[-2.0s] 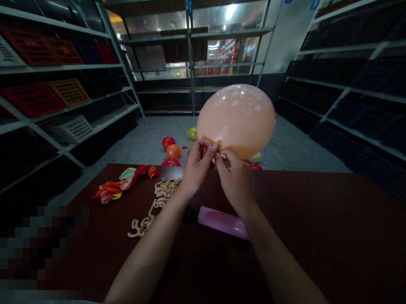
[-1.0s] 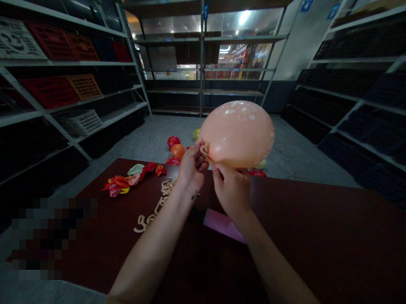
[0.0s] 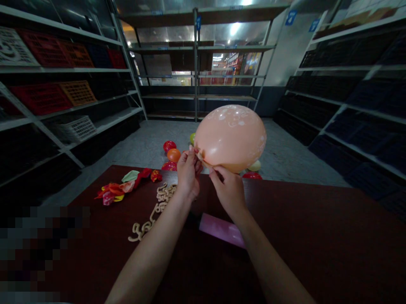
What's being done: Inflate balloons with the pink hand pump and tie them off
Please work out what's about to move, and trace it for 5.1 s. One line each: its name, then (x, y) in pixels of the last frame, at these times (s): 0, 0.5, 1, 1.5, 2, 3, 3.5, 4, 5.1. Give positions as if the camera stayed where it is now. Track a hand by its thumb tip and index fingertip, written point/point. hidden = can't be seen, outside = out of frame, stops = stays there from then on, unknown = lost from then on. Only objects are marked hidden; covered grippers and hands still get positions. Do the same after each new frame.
peach printed balloon: (231, 138) (226, 144) (215, 175) stops
pink hand pump: (217, 228) (217, 228) (217, 228) (210, 224) (220, 220) (216, 219) (219, 245) (237, 262) (227, 272)
red balloon with gold print: (155, 176) (155, 176) (155, 176) (155, 176) (155, 176) (156, 186) (157, 221) (180, 201) (179, 183)
left hand: (194, 144)/(196, 154) (207, 138)/(208, 142) (193, 144)/(197, 147) (158, 182)/(161, 178) (138, 199)/(142, 193) (154, 176)/(154, 183) (164, 207)/(162, 213) (181, 196)/(183, 196) (187, 176)/(184, 180)
right hand: (212, 169)/(206, 173) (213, 171)/(211, 182) (221, 187)/(217, 196) (220, 235)/(218, 219) (221, 228)/(228, 212) (218, 229)/(224, 214) (216, 242)/(216, 246) (242, 257)/(228, 253) (229, 270)/(221, 265)

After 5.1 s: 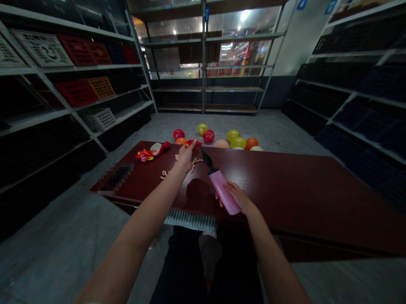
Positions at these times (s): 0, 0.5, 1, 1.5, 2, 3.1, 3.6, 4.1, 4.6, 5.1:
pink hand pump: (221, 187) (222, 187) (218, 187) (204, 186) (202, 191) (210, 185) (207, 190) (199, 192) (209, 185) (212, 180)
red balloon with gold print: (192, 144) (195, 144) (193, 152) (182, 152) (176, 158) (186, 151) (181, 153) (167, 158) (157, 139) (189, 131)
left hand: (198, 139)/(195, 142) (200, 139)/(199, 142) (200, 150)/(200, 149) (183, 150)/(191, 151) (180, 155)/(183, 151) (192, 149)/(197, 149) (189, 148)/(196, 148) (181, 152)/(185, 151) (174, 138)/(177, 139) (205, 129)/(203, 145)
right hand: (222, 183)/(218, 187) (222, 182)/(218, 186) (218, 180)/(213, 188) (200, 181)/(198, 181) (197, 185)/(196, 186) (210, 177)/(201, 185) (206, 183)/(200, 192) (195, 202)/(198, 186) (207, 196)/(210, 183) (207, 181)/(206, 181)

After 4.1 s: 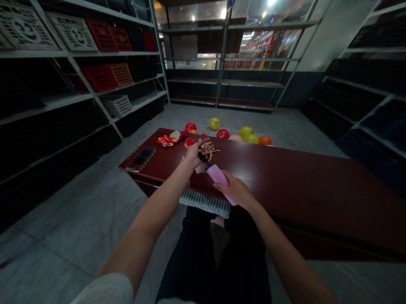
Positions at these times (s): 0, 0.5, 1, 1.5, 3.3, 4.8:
pink hand pump: (218, 178) (228, 172) (232, 168) (231, 169) (228, 160) (227, 160)
red balloon with gold print: (190, 144) (183, 125) (215, 120) (209, 125) (180, 130) (167, 118)
left hand: (203, 140)/(208, 139) (198, 126)/(201, 126) (231, 119)/(226, 134) (228, 124)/(220, 138) (191, 125)/(193, 134) (187, 120)/(188, 127)
right hand: (215, 185)/(217, 172) (226, 182)/(228, 172) (228, 168)/(225, 169) (228, 169)/(227, 172) (235, 166)/(237, 157) (232, 165)/(234, 158)

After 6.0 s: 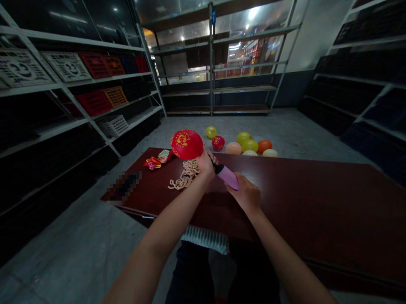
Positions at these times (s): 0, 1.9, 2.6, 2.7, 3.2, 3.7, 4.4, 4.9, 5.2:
pink hand pump: (227, 177) (219, 179) (227, 173) (229, 172) (219, 175) (216, 177) (227, 172) (219, 174) (218, 176)
red balloon with gold print: (187, 144) (151, 139) (177, 121) (191, 124) (177, 141) (136, 123) (191, 125) (169, 138) (147, 130)
left hand: (205, 144)/(208, 155) (173, 141)/(176, 149) (199, 122)/(201, 136) (212, 128)/(212, 140) (199, 145)/(199, 152) (164, 126)/(167, 136) (213, 128)/(213, 142) (190, 134)/(195, 148) (170, 127)/(176, 140)
right hand: (229, 182)/(234, 174) (222, 186)/(228, 177) (227, 180)/(232, 173) (228, 179)/(234, 172) (222, 183)/(227, 174) (220, 185)/(224, 176) (226, 179)/(233, 171) (221, 183)/(226, 174) (221, 185)/(225, 175)

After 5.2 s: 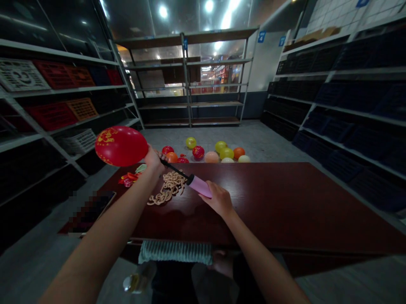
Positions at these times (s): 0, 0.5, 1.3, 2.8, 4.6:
pink hand pump: (199, 186) (203, 183) (196, 192) (202, 211) (214, 187)
red balloon with gold print: (122, 146) (130, 135) hidden hidden (102, 172)
left hand: (147, 142)/(154, 154) (156, 130)/(164, 147) unknown
right hand: (201, 194)/(205, 183) (205, 191)/(208, 181) (201, 204)/(200, 194) (207, 227)/(203, 201) (222, 194)/(222, 187)

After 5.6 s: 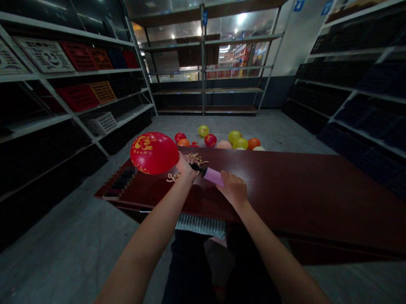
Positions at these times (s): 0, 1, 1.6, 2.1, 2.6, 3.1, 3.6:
red balloon with gold print: (155, 153) (142, 145) (166, 142) (162, 143) (125, 134) (167, 141) (140, 148)
left hand: (179, 147)/(185, 160) (169, 144)/(172, 152) (189, 140)/(192, 154) (188, 143)/(192, 157) (157, 135)/(159, 144) (192, 141)/(197, 153) (172, 147)/(172, 155)
right hand: (221, 182)/(221, 175) (220, 181)/(222, 174) (222, 181)/(226, 173) (222, 181)/(225, 175) (221, 180)/(222, 174) (224, 180)/(228, 173) (220, 191)/(224, 182)

